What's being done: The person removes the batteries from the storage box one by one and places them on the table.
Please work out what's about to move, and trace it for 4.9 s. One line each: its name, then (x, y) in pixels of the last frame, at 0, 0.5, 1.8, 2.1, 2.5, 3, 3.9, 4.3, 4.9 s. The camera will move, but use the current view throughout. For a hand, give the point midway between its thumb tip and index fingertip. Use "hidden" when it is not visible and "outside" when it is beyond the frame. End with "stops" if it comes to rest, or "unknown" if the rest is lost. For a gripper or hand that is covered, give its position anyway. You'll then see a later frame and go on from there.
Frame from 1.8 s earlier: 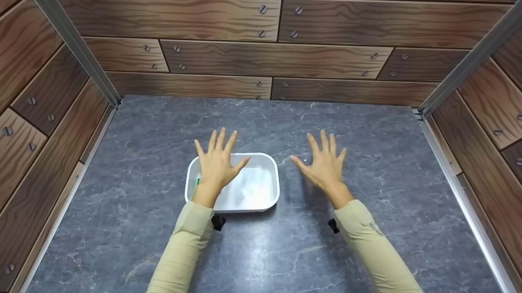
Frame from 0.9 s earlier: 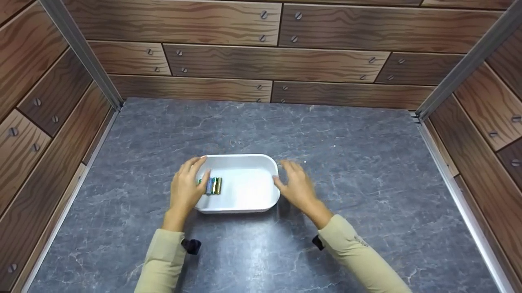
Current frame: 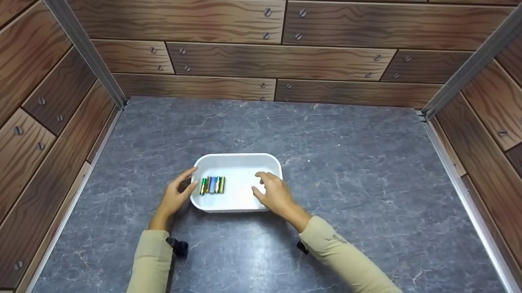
gold and black battery: (223, 185) (223, 185) (227, 184) (230, 183) (230, 184) (230, 182) (234, 181) (243, 180) (256, 177)
right hand: (262, 184) (251, 188) (237, 187) (237, 187) (237, 188) (237, 187) (240, 185) (249, 184) (262, 181)

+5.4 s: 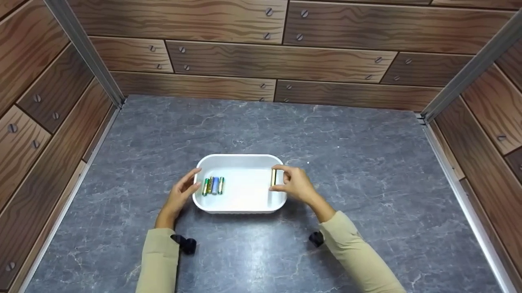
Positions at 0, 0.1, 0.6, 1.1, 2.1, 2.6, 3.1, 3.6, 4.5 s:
gold and black battery: (273, 177) (276, 177) (289, 177) (297, 181) (297, 187) stops
right hand: (278, 182) (280, 181) (292, 181) (300, 184) (301, 191) (301, 191) (301, 185) (290, 184) (261, 196)

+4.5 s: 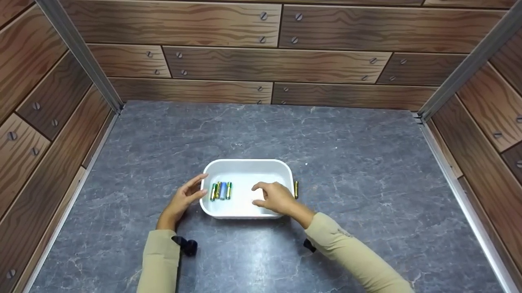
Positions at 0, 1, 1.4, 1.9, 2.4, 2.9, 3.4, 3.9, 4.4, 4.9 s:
green and gold battery: (229, 190) (229, 190) (227, 190) (228, 189) (228, 189) (227, 190) (229, 186) (233, 185) (241, 187) (249, 190)
right hand: (260, 199) (241, 194) (238, 193) (237, 194) (237, 194) (235, 195) (237, 192) (241, 190) (249, 192) (256, 194)

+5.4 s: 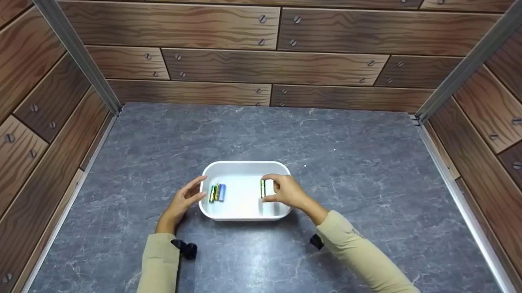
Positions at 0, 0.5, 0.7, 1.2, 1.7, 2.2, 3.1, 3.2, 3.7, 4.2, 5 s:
green and gold battery: (263, 189) (277, 186) (281, 185) (293, 185) (300, 187) (302, 190) stops
right hand: (269, 193) (282, 190) (287, 190) (297, 188) (305, 191) (306, 194) (307, 195) (306, 195) (306, 192) (303, 184) (285, 185)

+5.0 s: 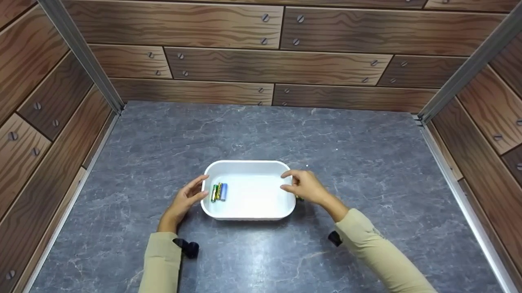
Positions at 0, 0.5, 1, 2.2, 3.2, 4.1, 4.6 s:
right hand: (287, 185) (273, 191) (259, 198) (239, 199) (233, 197) (234, 195) (235, 192)

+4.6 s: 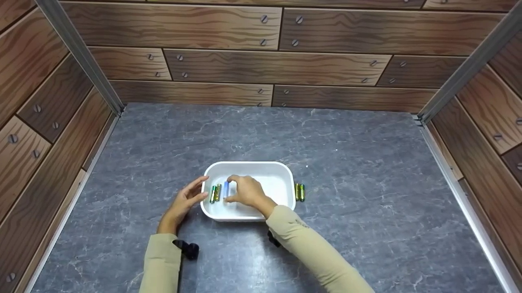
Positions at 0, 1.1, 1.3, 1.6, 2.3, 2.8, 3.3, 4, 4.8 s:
blue battery: (226, 190) (236, 186) (240, 186) (245, 186) (262, 184) (275, 185) (289, 186) (302, 187) (308, 190)
right hand: (235, 193) (244, 190) (248, 190) (253, 190) (268, 188) (281, 188) (294, 190) (308, 191) (314, 194)

